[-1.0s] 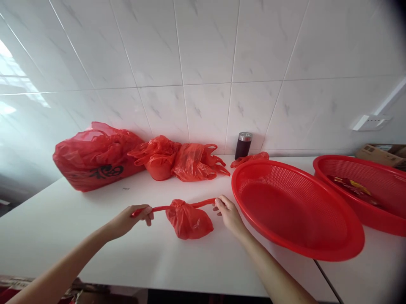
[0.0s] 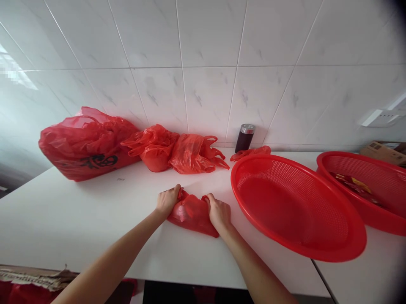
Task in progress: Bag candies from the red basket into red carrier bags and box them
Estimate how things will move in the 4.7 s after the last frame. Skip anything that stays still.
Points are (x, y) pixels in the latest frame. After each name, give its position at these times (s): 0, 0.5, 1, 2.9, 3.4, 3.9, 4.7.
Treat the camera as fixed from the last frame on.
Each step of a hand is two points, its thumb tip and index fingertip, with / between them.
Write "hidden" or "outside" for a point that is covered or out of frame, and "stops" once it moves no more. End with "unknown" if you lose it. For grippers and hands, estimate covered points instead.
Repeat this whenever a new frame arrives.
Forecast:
small filled red carrier bag: (192, 215) (183, 207) (195, 216) hidden hidden hidden hidden
small red carrier bag: (251, 153) (251, 153) (251, 153) (251, 153) (246, 158) (249, 196) (235, 202)
red plastic basket: (297, 206) (297, 206) (297, 206) (323, 212) (379, 169) stops
red plastic basket: (367, 190) (367, 190) (367, 190) hidden hidden (345, 212) (339, 206)
left hand: (182, 192)/(180, 194) (161, 195)/(160, 199) (186, 203)/(191, 198) (285, 204)/(273, 198) (245, 180)/(245, 174) (236, 222)/(240, 230) (240, 206)/(234, 212)
right hand: (209, 200)/(206, 202) (215, 199)/(212, 199) (218, 194)/(214, 194) unknown

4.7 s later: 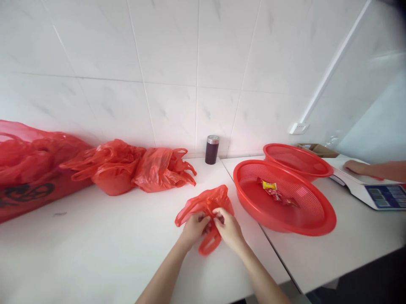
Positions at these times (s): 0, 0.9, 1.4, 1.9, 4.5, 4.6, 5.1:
small red carrier bag: (207, 213) (192, 250) (188, 235) (191, 236) (211, 269) (204, 245) (202, 246)
left hand: (211, 216)/(207, 224) (176, 256)/(176, 249) (151, 245)/(142, 225) (149, 231)/(151, 218) (173, 232)/(180, 209) (171, 220)/(174, 196) (175, 236)/(185, 218)
right hand: (217, 217)/(215, 212) (199, 223)/(197, 222) (218, 232)/(200, 214) (221, 248)/(198, 226) unknown

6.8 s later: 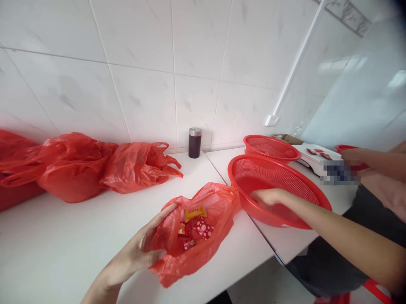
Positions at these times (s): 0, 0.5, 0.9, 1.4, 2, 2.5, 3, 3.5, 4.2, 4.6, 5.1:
small red carrier bag: (193, 232) (194, 233) (194, 232) (194, 233) (193, 234) (184, 225) (159, 254) (147, 270) (151, 259) (161, 242) (158, 262)
red plastic basket: (278, 191) (278, 191) (284, 197) (250, 175) (248, 169) stops
left hand: (170, 248)/(177, 205) (172, 246)/(176, 203) (168, 248)/(174, 205) (172, 230)/(170, 198) (160, 250)/(163, 251) (90, 165)/(98, 164) (179, 180)/(177, 180) (155, 171)/(149, 195) (153, 171)/(150, 191) (159, 211)/(164, 215) (145, 202)/(164, 185)
right hand: (261, 210)/(256, 207) (212, 197)/(204, 187) (259, 221)/(250, 200) (247, 198)/(232, 187) (226, 205)/(225, 186) (235, 148)/(231, 140) (127, 167)/(117, 161) (168, 167)/(166, 161) (166, 165)/(164, 169) (161, 182)/(150, 170) (158, 202)/(147, 192)

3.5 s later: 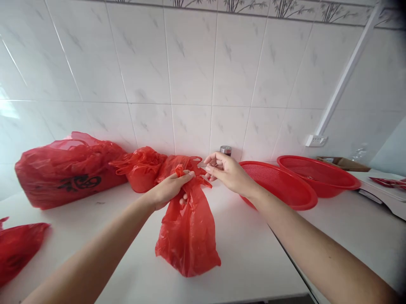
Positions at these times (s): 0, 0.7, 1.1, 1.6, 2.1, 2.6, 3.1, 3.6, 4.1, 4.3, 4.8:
small red carrier bag: (188, 232) (191, 227) (197, 220) (193, 235) (194, 217) (197, 214) (196, 215) (196, 214) (192, 212) (192, 212) (202, 216)
left hand: (197, 173)/(192, 188) (196, 173)/(193, 185) (196, 200)/(200, 203) (188, 193)/(200, 184) (165, 204)/(171, 211) (182, 194)/(185, 199) (181, 203)/(183, 203) (176, 203)/(179, 203) (169, 201)/(172, 201) (170, 198)/(172, 203) (201, 204)/(201, 204)
right hand: (205, 171)/(203, 168) (204, 170)/(202, 172) (200, 180)/(193, 173) (195, 195)/(188, 187) (218, 193)/(223, 200) (204, 200)/(209, 199) (210, 202)/(212, 200) (216, 203)/(216, 200) (213, 202)/(217, 200) (215, 201)/(218, 198) (219, 197)/(223, 194)

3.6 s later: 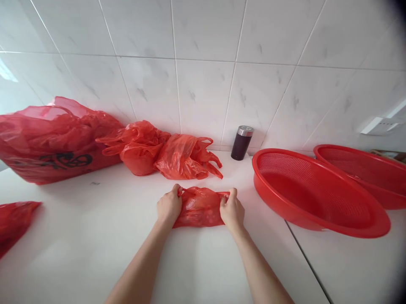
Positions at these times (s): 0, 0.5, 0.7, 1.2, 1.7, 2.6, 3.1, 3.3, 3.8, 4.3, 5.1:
small red carrier bag: (200, 207) (196, 205) (196, 205) (207, 213) (196, 216) (39, 229) stops
crumpled bunch of red bags: hidden hidden hidden hidden hidden hidden hidden hidden hidden (216, 164) (222, 187)
left hand: (177, 194)/(181, 193) (168, 191)/(172, 191) (169, 188)/(171, 194) (207, 201)/(206, 200) (186, 205)/(187, 202) (110, 211)/(112, 212) (209, 205)/(212, 204) (200, 194)/(201, 185) (177, 166)/(176, 159) (176, 165)/(173, 157) (209, 219)/(219, 214)
right hand: (226, 199)/(226, 195) (222, 198)/(228, 195) (224, 197)/(229, 194) (232, 195)/(237, 193) (233, 194)/(244, 186) (220, 200)/(224, 192) (243, 214)/(242, 218) (225, 184)/(221, 183) unknown

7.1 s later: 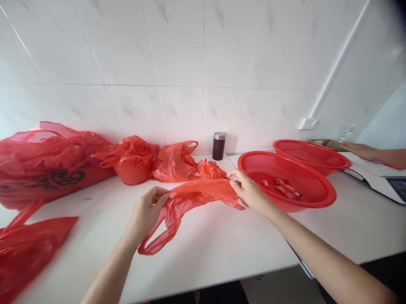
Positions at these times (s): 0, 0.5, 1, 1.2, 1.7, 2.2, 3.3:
red plastic basket: (287, 181) (287, 181) (287, 181) (287, 181) (283, 180) (293, 195) (293, 195)
empty red carrier bag: (193, 198) (187, 220) (180, 217) (195, 214) (217, 239) (247, 266) (229, 236)
handful of red wrapped candies: (284, 187) (284, 187) (284, 187) (284, 187) (284, 187) (284, 187) (289, 201)
left hand: (168, 195)/(169, 198) (180, 194)/(180, 196) (189, 212)/(194, 212) (156, 209)/(168, 204) (181, 226)/(190, 211) (199, 236)/(210, 227) (194, 222)/(199, 209)
right hand: (233, 181)/(230, 178) (211, 220)/(205, 211) (218, 224)/(209, 207) (235, 220)/(220, 202) (275, 201)/(270, 196) (271, 198)/(270, 188) (283, 207)/(285, 199)

